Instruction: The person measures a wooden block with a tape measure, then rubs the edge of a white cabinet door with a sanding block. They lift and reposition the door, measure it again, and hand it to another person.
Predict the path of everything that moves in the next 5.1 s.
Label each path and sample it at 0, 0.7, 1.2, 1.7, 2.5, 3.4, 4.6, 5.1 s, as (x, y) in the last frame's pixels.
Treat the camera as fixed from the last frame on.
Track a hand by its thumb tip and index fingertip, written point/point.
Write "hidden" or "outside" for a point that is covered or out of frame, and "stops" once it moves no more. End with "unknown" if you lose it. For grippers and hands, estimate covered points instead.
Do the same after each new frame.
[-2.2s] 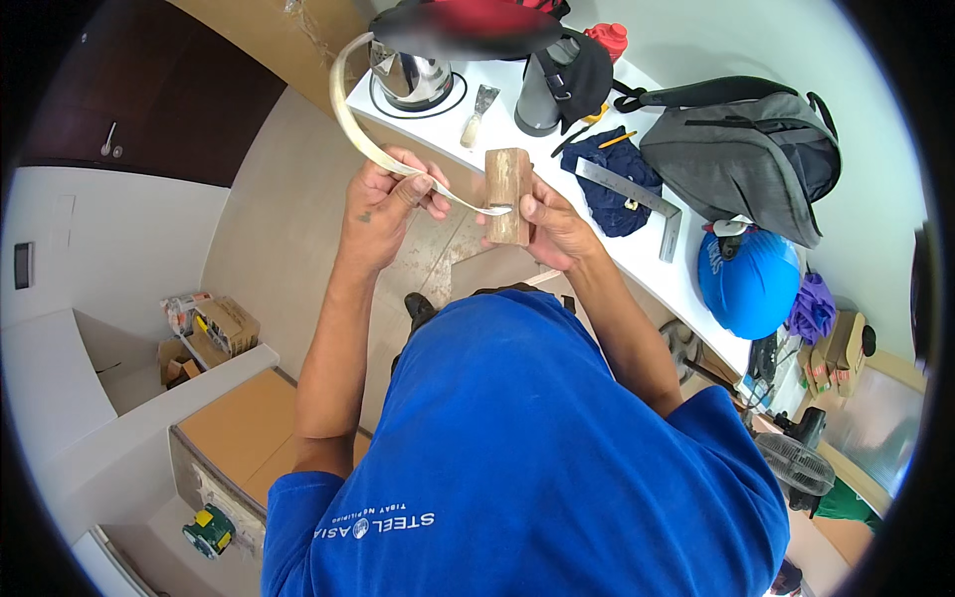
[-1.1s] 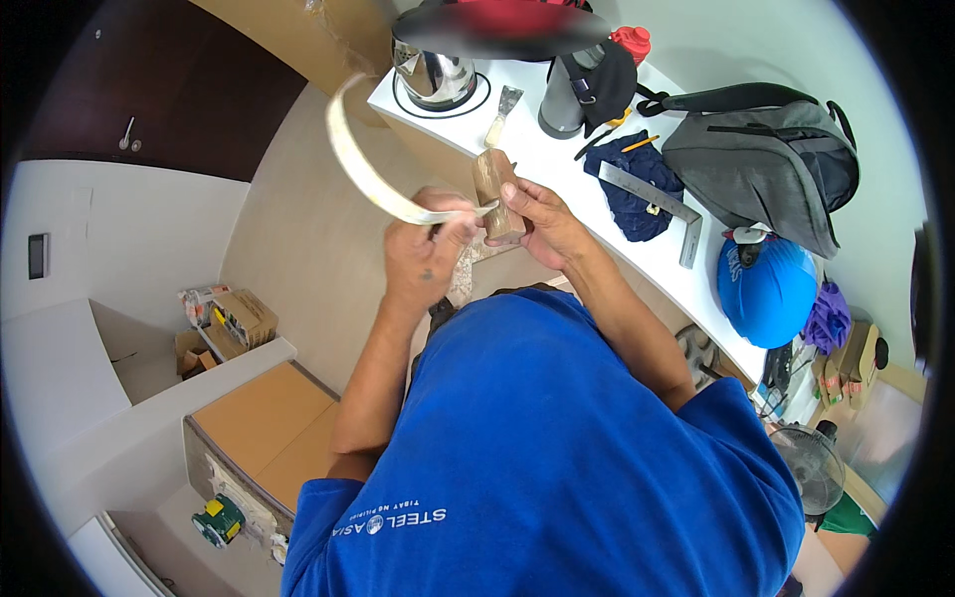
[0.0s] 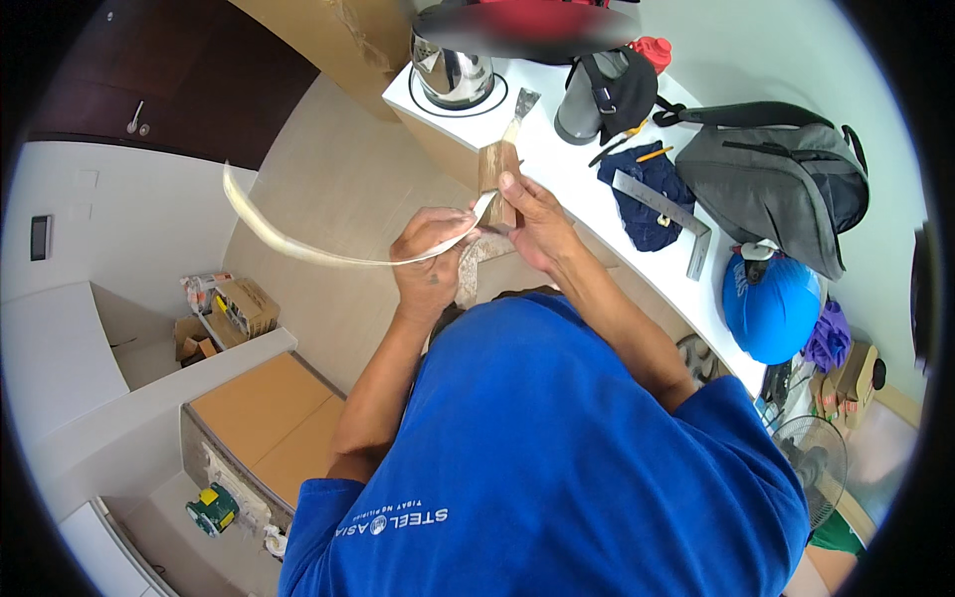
small wooden hand plane: (498, 184) (497, 195) (489, 233) (475, 213) (481, 197) (495, 195) (485, 186) (477, 189)
curved white edge banding strip: (336, 260) (387, 200) (357, 215) (366, 224) (383, 204) (383, 198) (373, 198) (373, 219)
left hand: (467, 225)/(463, 222) (437, 216)/(439, 213) (372, 210)/(370, 210) (397, 216)/(398, 223) (434, 200)/(432, 203) (441, 194)/(438, 196) (463, 214)/(459, 213) (477, 237)/(474, 234)
right hand: (503, 177)/(489, 173) (492, 220)/(510, 159) (493, 210)/(481, 223) (496, 189)/(462, 196) (478, 223)/(492, 155) (483, 216)/(504, 163) (508, 170)/(484, 182) (503, 170)/(480, 186)

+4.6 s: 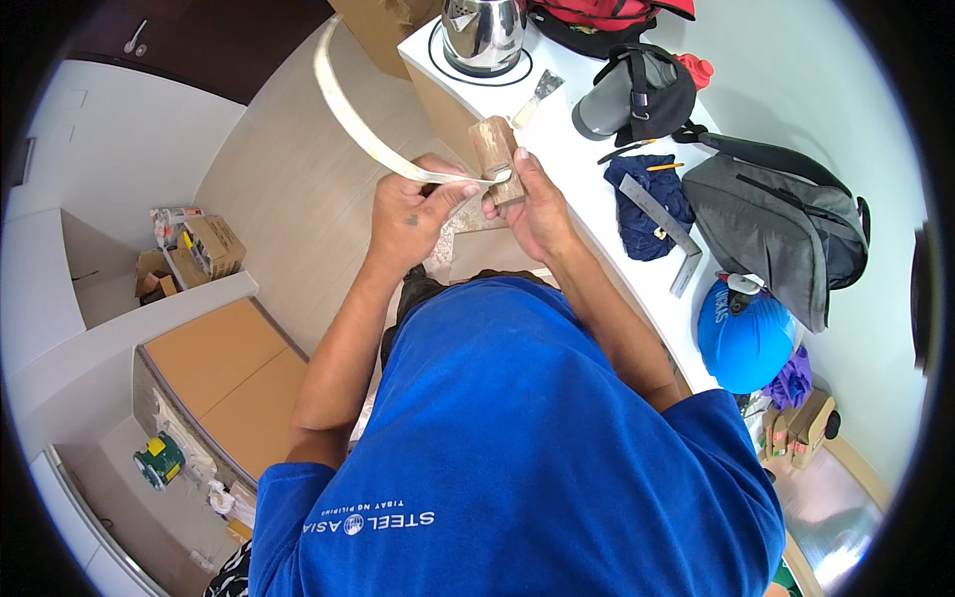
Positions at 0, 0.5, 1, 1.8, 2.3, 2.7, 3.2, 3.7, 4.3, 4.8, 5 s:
small wooden hand plane: (497, 158) (489, 160) (494, 164) (481, 175) (504, 161) (500, 162) (498, 170) (495, 171) (483, 170) (522, 155) (541, 208)
curved white edge banding strip: (376, 148) (373, 171) (344, 183) (338, 185) (318, 230) (334, 189) (359, 178) (366, 179) (369, 175) (335, 167) (378, 153)
left hand: (473, 184)/(467, 183) (483, 212)/(480, 209) (449, 207)/(444, 200) (442, 204)/(440, 200) (434, 217)/(433, 212) (460, 207)/(456, 205) (459, 209)/(457, 203) (457, 209)/(455, 204) (462, 191)/(460, 186) (429, 173)/(428, 180) (460, 188)/(456, 192)
right hand: (526, 148)/(496, 154) (522, 147)/(491, 157) (529, 148)/(489, 163) (516, 151)/(479, 168) (529, 141)/(499, 156) (529, 143)/(498, 159) (529, 147)/(499, 169) (525, 151)/(489, 167) (509, 159)/(485, 164) (551, 146)/(511, 151) (560, 204)/(533, 211)

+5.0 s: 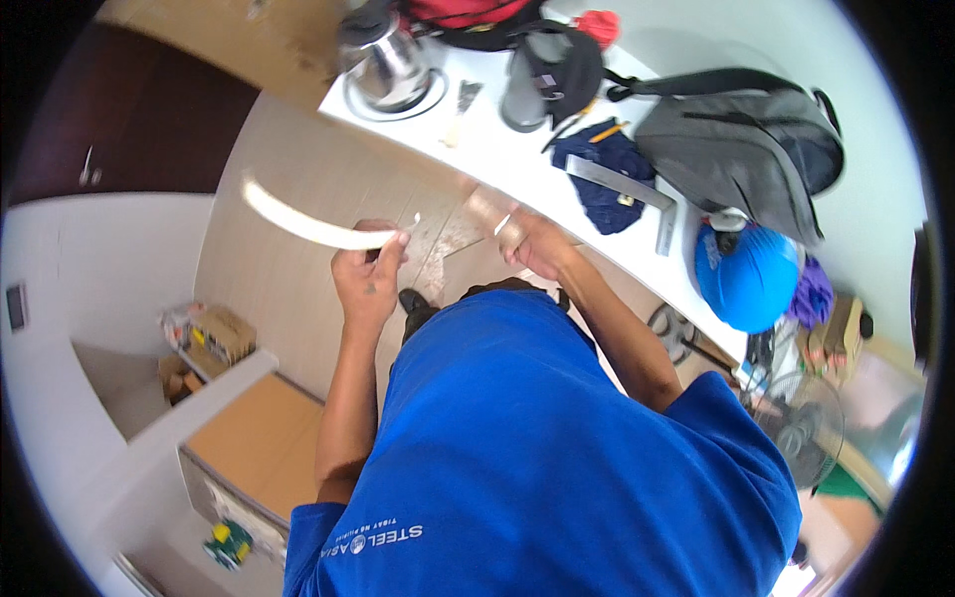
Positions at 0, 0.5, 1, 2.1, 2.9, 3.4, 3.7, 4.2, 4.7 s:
small wooden hand plane: (495, 218) (580, 258) (606, 264) (392, 370) (438, 356) (443, 350) stops
curved white edge banding strip: (316, 230) (601, 104) (635, 105) (589, 119) hidden hidden hidden hidden hidden
white cabinet door with hinges: (477, 266) (477, 266) (477, 266) (485, 259) (495, 247) (482, 248) (484, 236) (493, 216) (494, 220)
left hand: (400, 233)/(399, 238) (573, 191)/(575, 183) (602, 160)/(601, 137) (384, 370)/(393, 361) (426, 358)/(436, 344) (431, 352)/(441, 339) stops
right hand: (511, 209)/(490, 222) (572, 280)/(601, 250) (593, 287)/(637, 263) (477, 281)/(482, 272) (462, 286)/(448, 284) (455, 274)/(445, 270) (446, 254)/(438, 242) (442, 233)/(435, 222) (443, 236)/(436, 225)

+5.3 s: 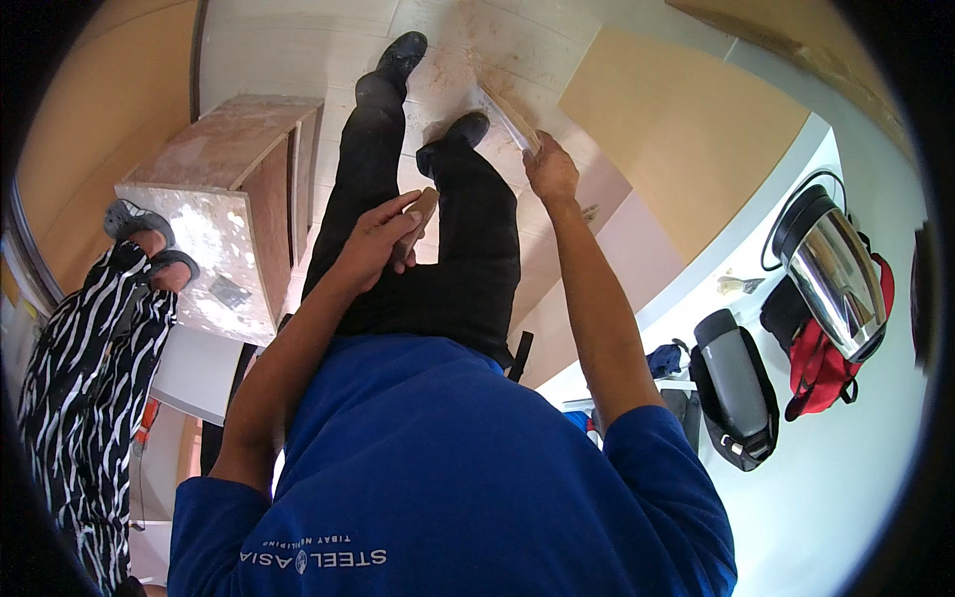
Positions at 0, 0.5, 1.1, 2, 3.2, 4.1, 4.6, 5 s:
small wooden hand plane: (416, 221) (454, 178) (469, 157) (467, 154) (468, 135) (462, 153) (458, 165) (463, 122)
white cabinet door with hinges: (522, 142) (516, 157) (520, 167) stops
left hand: (417, 215)/(423, 198) (458, 167)/(457, 158) (474, 161)/(463, 151) (468, 154)/(467, 156) (473, 127)/(468, 137) (473, 108)/(460, 120) (464, 154)/(457, 151) (469, 109)/(461, 124)
right hand: (526, 155)/(539, 134) (501, 176)/(512, 146) (485, 193)/(496, 154) (474, 196)/(490, 160) (476, 200)/(490, 162) (468, 204)/(486, 164) stops

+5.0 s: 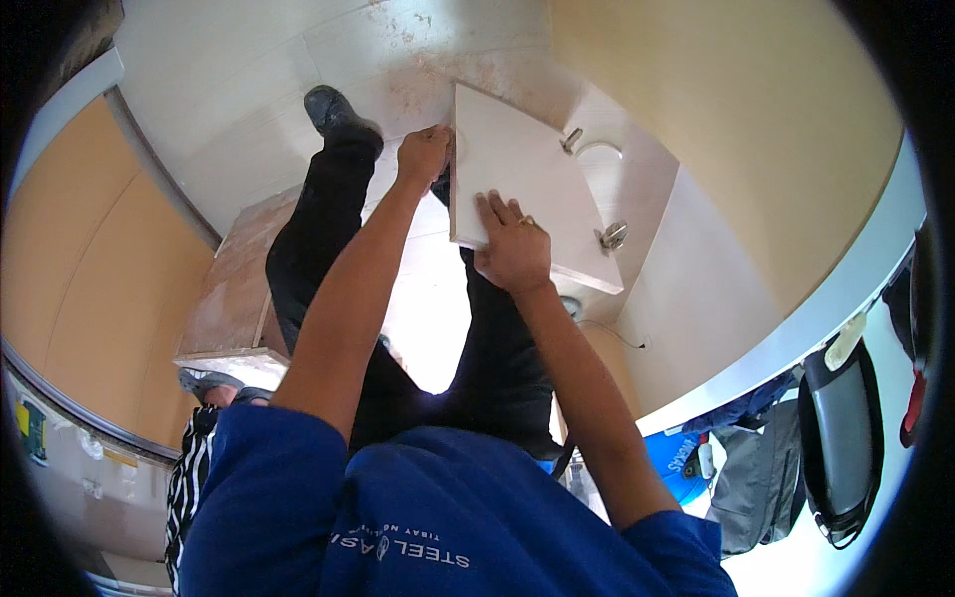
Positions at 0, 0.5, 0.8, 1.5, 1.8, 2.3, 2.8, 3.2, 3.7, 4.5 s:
small wooden hand plane: (445, 146) (450, 161) (453, 170) (454, 123) (453, 127) (451, 132) (449, 138) (446, 138) (445, 149) (444, 169)
left hand: (441, 130)/(445, 148) (447, 102)/(448, 118) (451, 160)/(449, 157) (456, 111)/(451, 118) (440, 88)/(442, 97) (442, 90)/(442, 95) (453, 127)/(451, 132) (444, 128)/(445, 131) (447, 86)/(448, 95) (442, 161)/(445, 154)

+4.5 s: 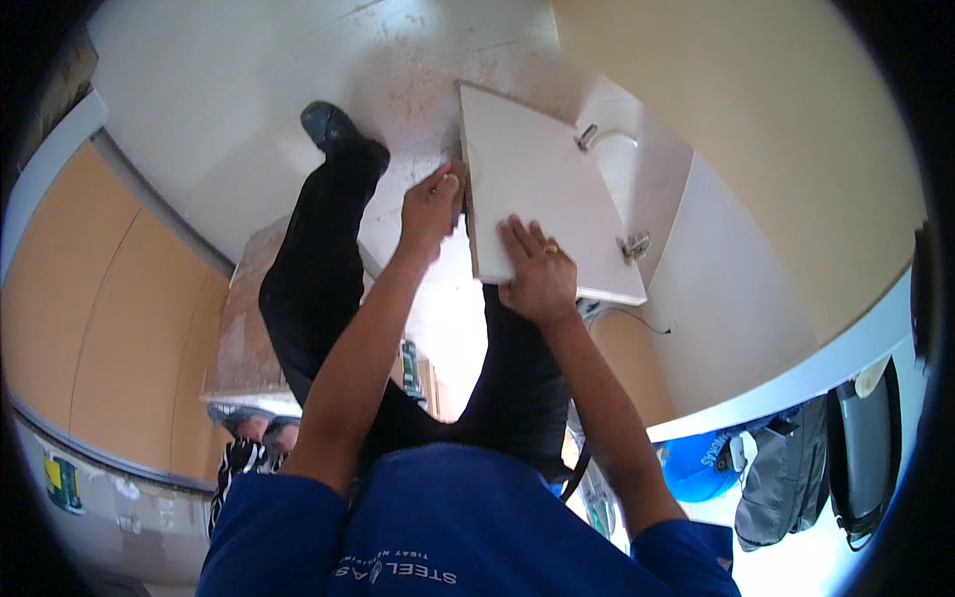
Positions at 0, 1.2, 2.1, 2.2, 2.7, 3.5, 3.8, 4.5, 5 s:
small wooden hand plane: (457, 185) hidden (471, 227) (464, 175) (468, 220) (456, 134) (466, 162) (411, 152) (268, 308)
white cabinet door with hinges: (542, 194) (534, 185) (538, 194) (537, 193) (539, 192) (538, 187) (541, 186) (545, 191) (568, 328)
left hand: (453, 177)/(454, 167) (439, 86)/(444, 96) (472, 225)/(467, 216) (465, 167)/(466, 177) (463, 206)/(460, 197) (454, 123)/(456, 133) (462, 148)/(460, 143) (400, 135)/(417, 143) (241, 324)/(280, 269)
right hand: (508, 280)/(505, 224) (501, 284)/(500, 226) (515, 268)/(510, 216) (515, 270)/(510, 216) (510, 276)/(509, 221) (514, 280)/(507, 222) (516, 280)/(511, 222) (521, 266)/(512, 219) (608, 395)/(590, 354)

